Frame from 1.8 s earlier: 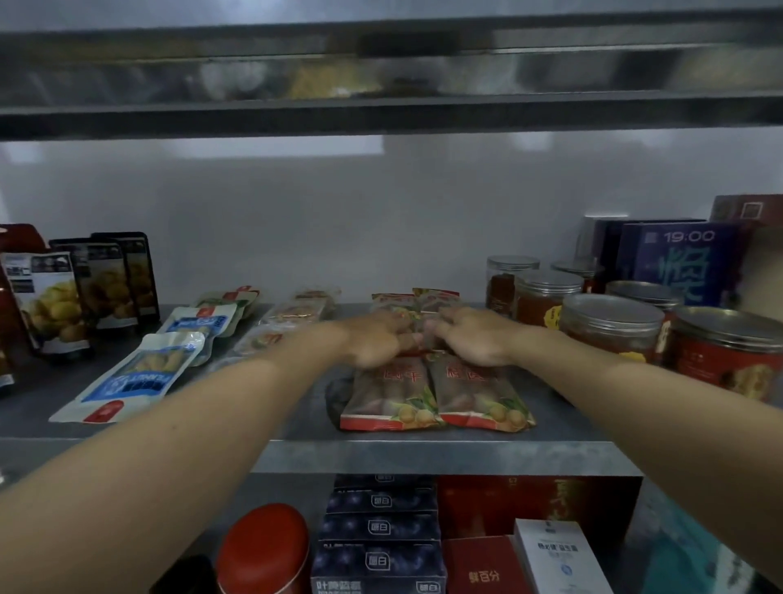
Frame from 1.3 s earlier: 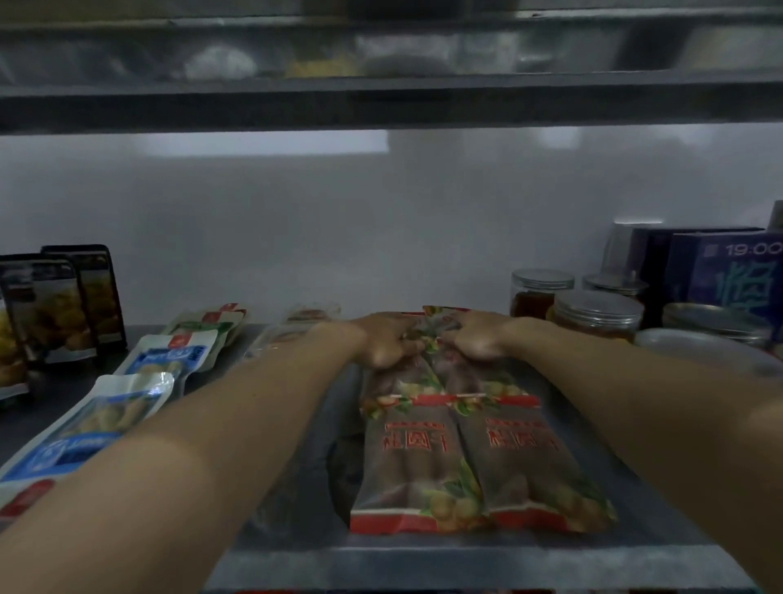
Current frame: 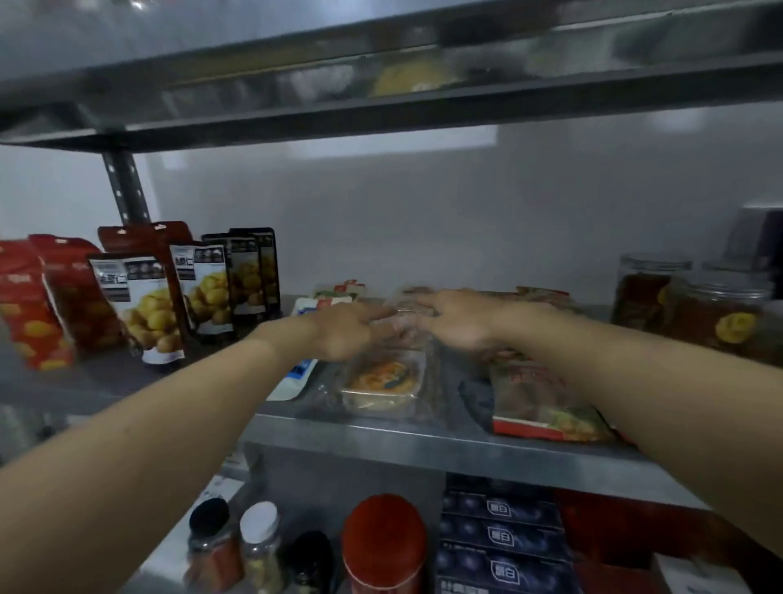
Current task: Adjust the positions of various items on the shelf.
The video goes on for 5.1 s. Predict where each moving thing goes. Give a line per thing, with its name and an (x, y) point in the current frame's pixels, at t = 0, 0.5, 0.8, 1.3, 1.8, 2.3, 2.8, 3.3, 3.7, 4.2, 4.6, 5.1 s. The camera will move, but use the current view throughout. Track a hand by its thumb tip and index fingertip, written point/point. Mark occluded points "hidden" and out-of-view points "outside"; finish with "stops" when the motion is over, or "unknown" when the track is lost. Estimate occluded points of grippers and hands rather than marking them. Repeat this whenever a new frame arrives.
blue and white peanut packet: (291, 380) (291, 380) (291, 380) (291, 380) (291, 380) (291, 380) (291, 380) (291, 380) (279, 364) (273, 363) stops
left hand: (414, 322)/(404, 312) (411, 346)/(419, 333) (404, 332)/(410, 327) (393, 316)/(397, 326) (391, 299)/(396, 286) (409, 295)/(407, 291) (359, 291)/(356, 273) (278, 313)/(286, 303) (274, 342)/(281, 334) (275, 310)/(285, 310) (299, 303)/(310, 311) (299, 293)/(307, 307)
right hand: (400, 313)/(397, 302) (402, 344)/(403, 338) (406, 327)/(408, 319) (414, 315)/(422, 309) (424, 293)/(430, 292) (427, 297)/(432, 298) (371, 298)/(382, 282) (281, 316)/(300, 309) (284, 347)/(284, 344) (302, 317)/(298, 320) (308, 319)/(305, 322) (323, 311)/(311, 315)

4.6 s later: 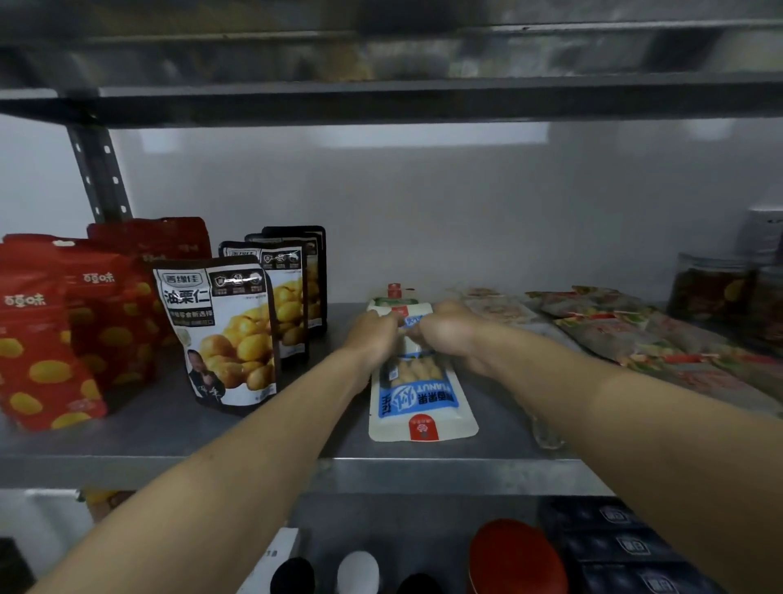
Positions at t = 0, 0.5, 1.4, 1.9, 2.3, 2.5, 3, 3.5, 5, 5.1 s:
black and white chestnut pouch: (221, 334) (221, 334) (221, 334) (221, 334) (221, 334) (240, 334) (247, 335) (256, 326) (246, 333) (246, 333)
left hand: (398, 314)/(405, 322) (385, 301)/(399, 318) (339, 374)/(337, 348) (190, 434)/(181, 384) (221, 403)/(153, 307) (239, 401)/(194, 317) (235, 357)/(206, 291) (260, 369)/(266, 316) outside outside
right hand: (416, 332)/(411, 336) (416, 320)/(408, 327) (359, 384)/(376, 342) (254, 436)/(303, 349) (203, 399)/(247, 335) (251, 380)/(258, 357) (235, 386)/(316, 296) (246, 394)/(267, 310) outside/(60, 351) outside/(74, 336)

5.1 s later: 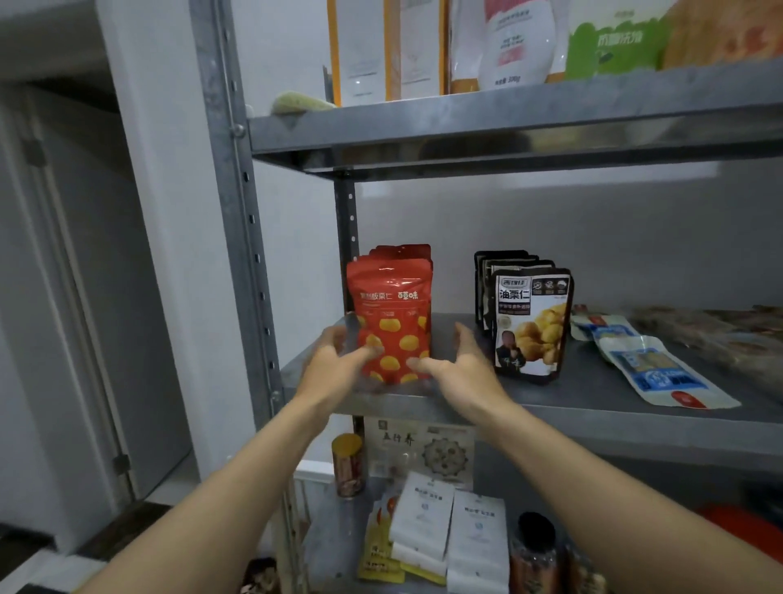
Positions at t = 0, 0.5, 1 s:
left hand: (383, 338)/(357, 321) (410, 339)/(394, 313) (411, 344)/(395, 314)
right hand: (406, 354)/(447, 317) (406, 358)/(408, 319) (408, 359)/(413, 316)

